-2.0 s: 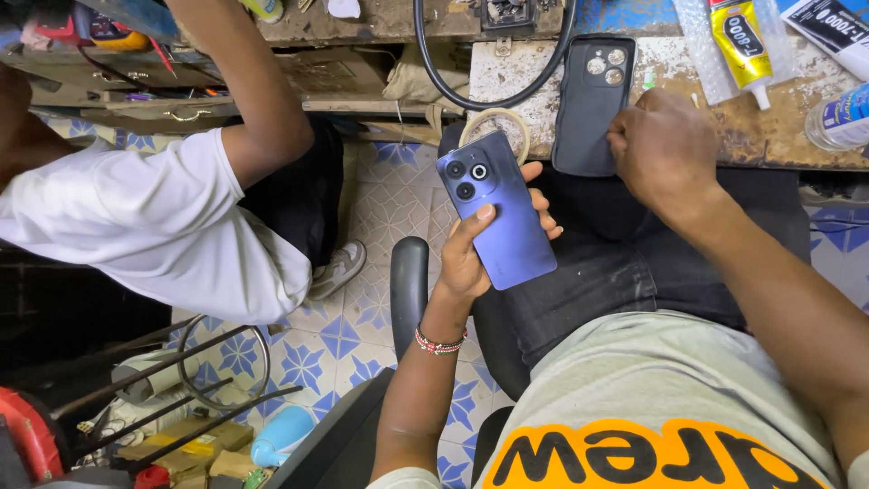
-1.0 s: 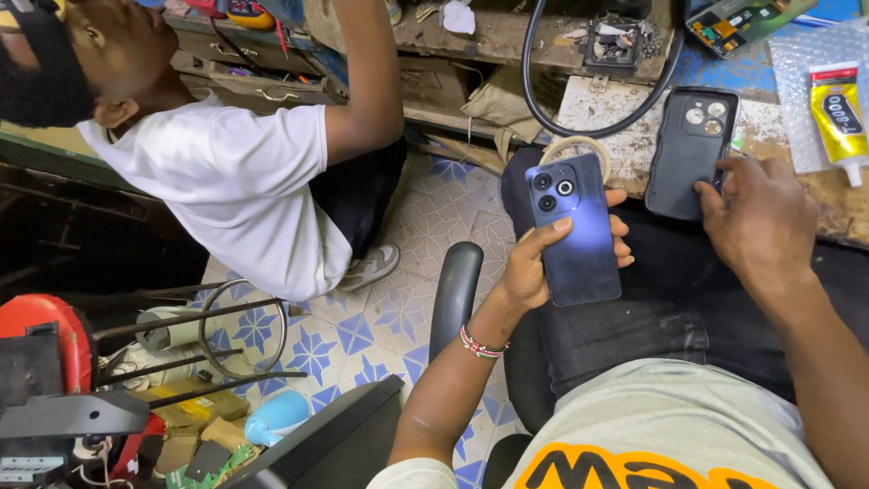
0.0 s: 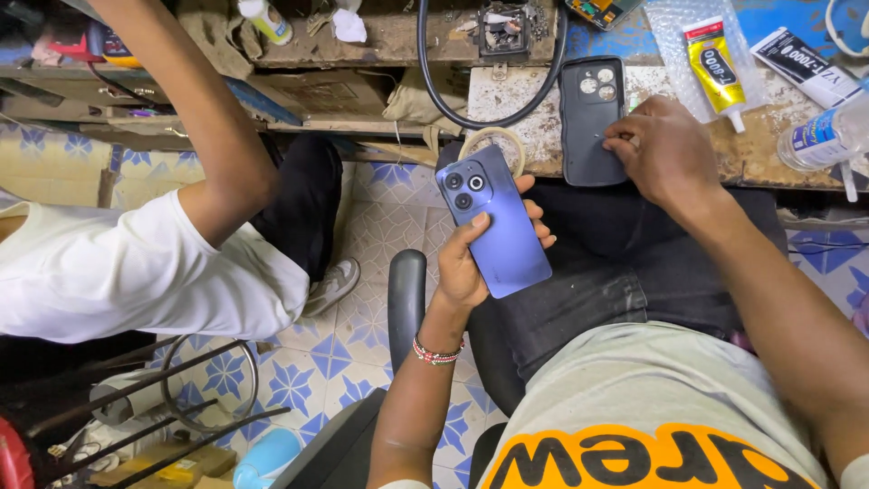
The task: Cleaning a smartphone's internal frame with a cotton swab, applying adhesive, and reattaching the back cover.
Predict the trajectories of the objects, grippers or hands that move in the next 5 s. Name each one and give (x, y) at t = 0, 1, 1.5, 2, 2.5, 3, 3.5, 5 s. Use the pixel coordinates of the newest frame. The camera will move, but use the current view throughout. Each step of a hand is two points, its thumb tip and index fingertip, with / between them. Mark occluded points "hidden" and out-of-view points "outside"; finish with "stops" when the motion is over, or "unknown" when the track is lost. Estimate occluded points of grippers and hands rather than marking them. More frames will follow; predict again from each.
blue smartphone: (493, 221) (493, 220) (490, 220) (502, 227) (521, 230) (517, 230) (502, 231) (523, 252)
left hand: (487, 216)/(529, 181) (483, 220)/(528, 180) (480, 220)/(525, 180) (489, 217)/(531, 181) (512, 221)/(547, 183) (526, 220)/(536, 183) (525, 224)/(524, 199) (546, 261)/(529, 231)
right hand: (606, 141)/(611, 131) (579, 163)/(587, 161) (564, 169)/(579, 165) (693, 141)/(705, 132) outside outside (553, 255)/(557, 278) (553, 268)/(556, 281)

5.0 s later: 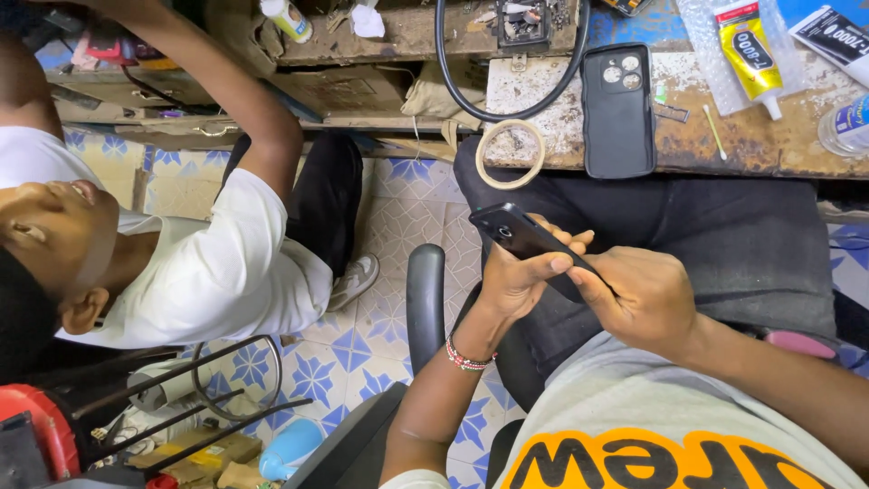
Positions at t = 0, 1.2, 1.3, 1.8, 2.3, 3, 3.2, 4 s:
blue smartphone: (543, 251) (554, 248) (550, 247) (554, 253) (574, 302) (566, 250) (569, 246) (543, 251)
left hand: (567, 261)/(549, 230) (482, 200)/(542, 169) (476, 200)/(544, 168) (485, 210)/(556, 172) (496, 285)/(508, 263) (475, 192)/(535, 170) (480, 210)/(553, 194) (473, 205)/(562, 186)
right hand: (574, 268)/(577, 281) (596, 228)/(595, 278) (595, 227)/(598, 279) (589, 232)/(597, 278) (562, 269)/(605, 327) (595, 234)/(544, 259) (606, 223)/(546, 253) (573, 283)/(546, 280)

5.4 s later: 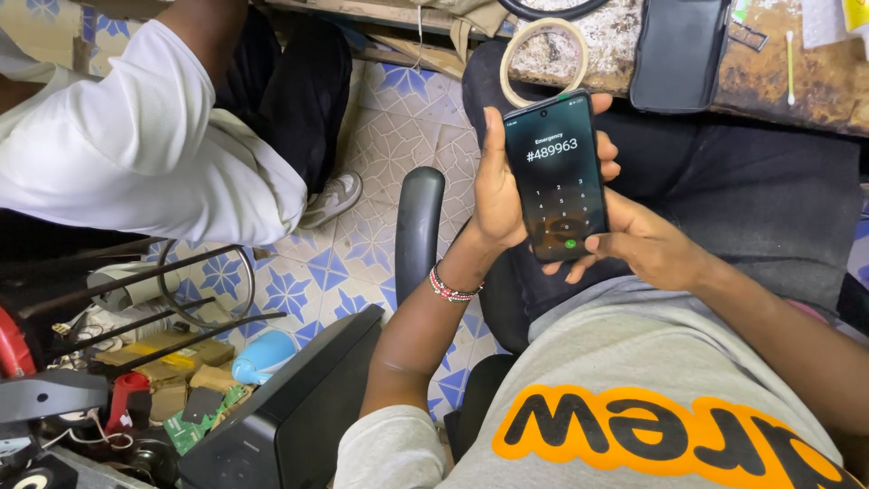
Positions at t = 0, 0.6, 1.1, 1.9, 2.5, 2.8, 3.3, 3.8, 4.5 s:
blue smartphone: (557, 178) (558, 182) (558, 182) (553, 181) (549, 189) (551, 192) (566, 178) (589, 195) (584, 195)
left hand: (486, 111)/(600, 103) (488, 114)/(607, 107) (486, 120)/(609, 109) (473, 119)/(599, 122) (550, 166)/(555, 138) (496, 136)/(548, 137) (566, 154)/(588, 93) (608, 170)/(628, 123) (603, 166)/(619, 118)
right hand: (582, 240)/(552, 215) (583, 242)/(551, 217) (582, 244)/(553, 219) (587, 247)/(547, 233) (623, 231)/(569, 252) (623, 230)/(565, 252) (629, 183)/(593, 215) (632, 140)/(621, 177) (623, 168)/(611, 140)

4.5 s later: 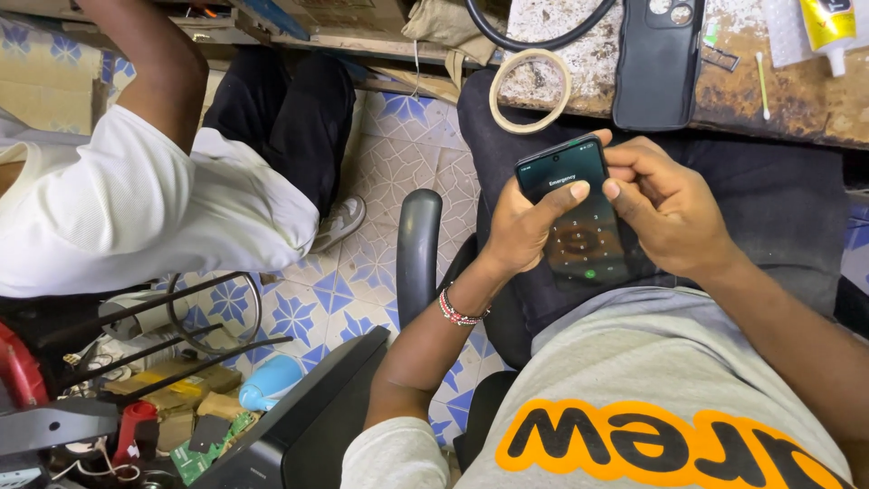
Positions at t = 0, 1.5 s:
blue smartphone: (573, 212) (552, 194)
left hand: (588, 184)/(602, 139) (550, 160)/(554, 111)
right hand: (609, 185)/(597, 160) (606, 229)/(579, 241)

